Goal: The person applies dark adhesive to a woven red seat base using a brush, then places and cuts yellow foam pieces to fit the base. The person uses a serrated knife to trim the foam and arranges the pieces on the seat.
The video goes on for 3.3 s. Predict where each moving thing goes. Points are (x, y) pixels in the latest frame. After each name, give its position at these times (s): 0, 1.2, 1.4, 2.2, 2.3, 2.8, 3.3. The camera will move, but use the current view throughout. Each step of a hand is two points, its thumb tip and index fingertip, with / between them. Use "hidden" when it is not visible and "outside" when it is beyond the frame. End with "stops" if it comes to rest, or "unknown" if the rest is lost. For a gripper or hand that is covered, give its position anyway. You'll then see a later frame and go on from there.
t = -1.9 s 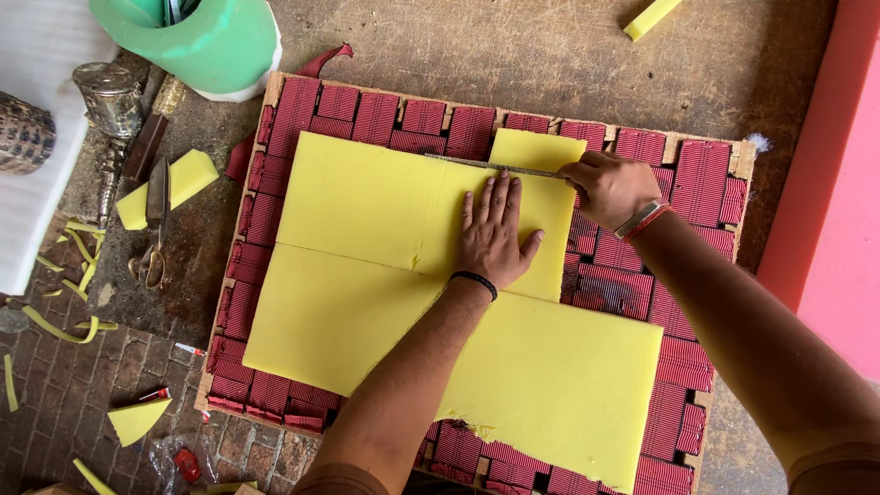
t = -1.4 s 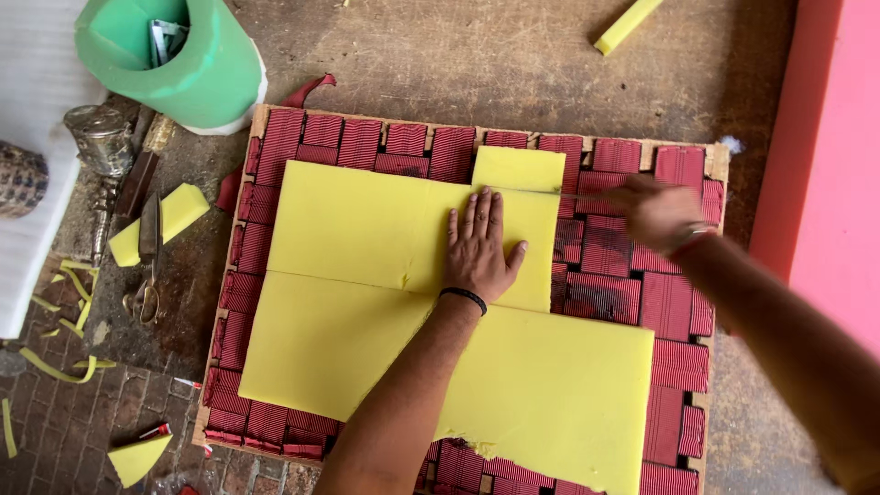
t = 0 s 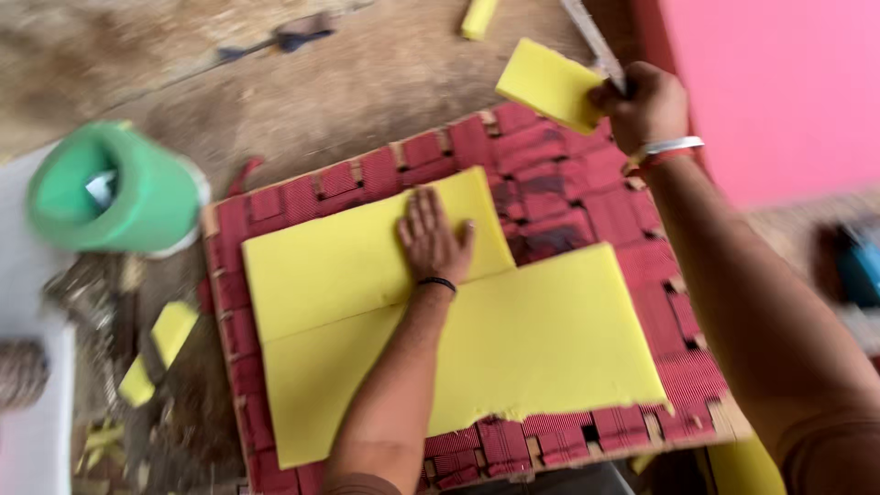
serrated knife blade: (594, 41) outside outside outside outside outside outside
small rectangular yellow foam offcut: (553, 85) outside outside outside outside outside hidden
left hand: (469, 221)/(426, 187) outside outside outside outside outside outside
right hand: (595, 97)/(609, 101) outside outside outside outside outside outside

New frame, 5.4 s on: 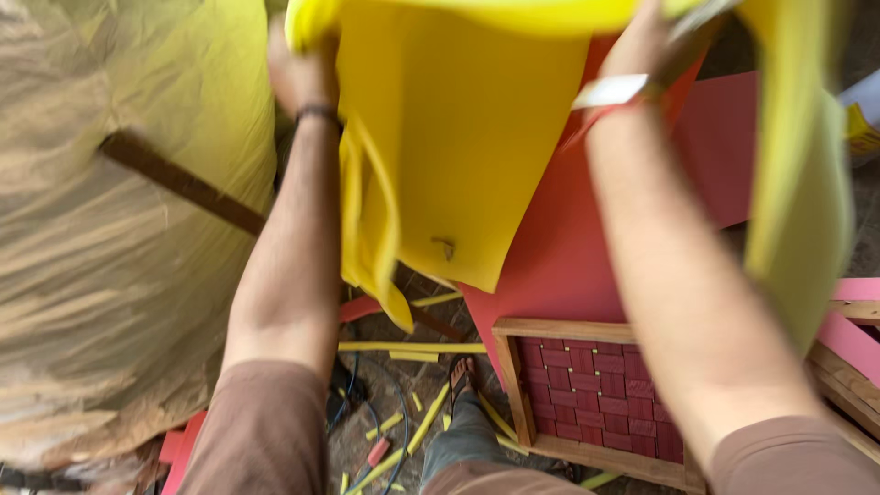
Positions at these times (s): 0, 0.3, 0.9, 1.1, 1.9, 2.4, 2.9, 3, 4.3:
serrated knife blade: hidden (504, 164) (749, 347) (776, 458) (788, 448) outside outside outside hidden
large folded yellow foam sheet: (481, 110) (524, 118) (606, 137) (606, 137) (606, 137) (606, 137) (606, 137) (606, 137) hidden
left hand: (335, 47)/(303, 27) (401, 174)/(373, 152) (529, 289)/(527, 277) (568, 340)/(565, 328) (593, 354)/(591, 345) (677, 425)/(678, 422) outside outside outside
right hand: outside (492, 198)/(481, 209) (683, 375)/(679, 376) (707, 460)/(704, 460) (701, 449)/(695, 452) outside outside outside outside

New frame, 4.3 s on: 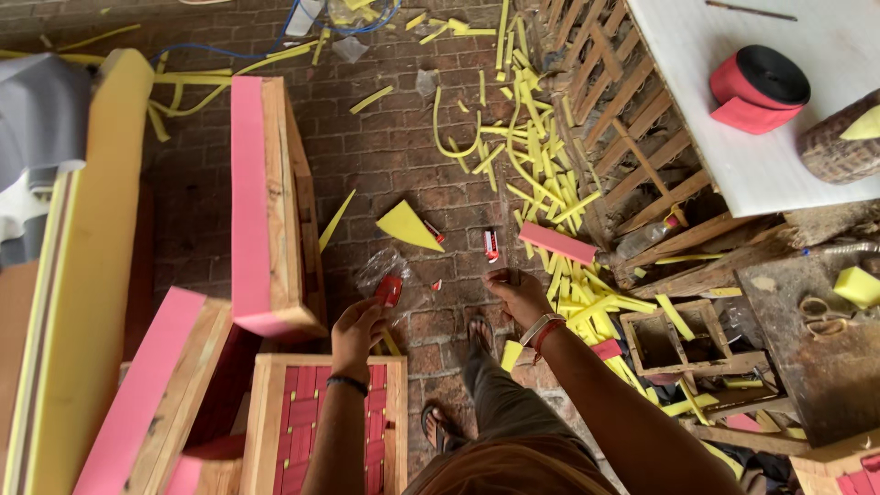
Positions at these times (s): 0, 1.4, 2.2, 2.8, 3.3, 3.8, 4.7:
serrated knife blade: hidden (428, 247) (437, 203) (675, 395) outside outside outside
triangular yellow foam piece: (407, 226) (411, 253) (402, 213) (562, 207) outside outside outside
left hand: (375, 308)/(379, 301) (391, 296)/(390, 298) (406, 255)/(388, 258) (534, 273)/(524, 236) outside outside outside
right hand: (491, 280)/(490, 281) (432, 267)/(447, 266) (425, 245)/(426, 245) (540, 265)/(548, 258) outside outside outside

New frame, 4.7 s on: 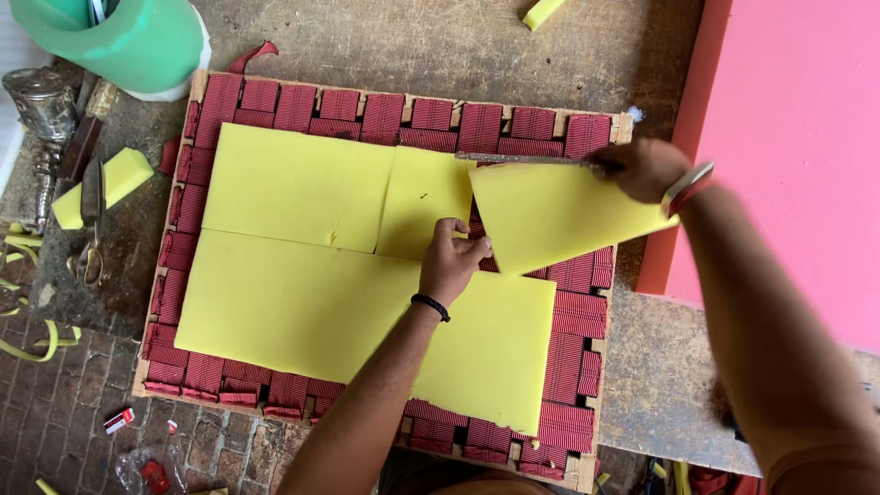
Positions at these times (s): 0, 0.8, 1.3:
serrated knife blade: (529, 159) (576, 109) (582, 113)
triangular yellow foam piece: (553, 210) (528, 195) (530, 193)
left hand: (487, 237)/(468, 226) (517, 269)/(514, 240) (494, 248)/(477, 219)
right hand: (598, 172)/(585, 159) (554, 197)/(562, 168) (562, 192)/(568, 165)

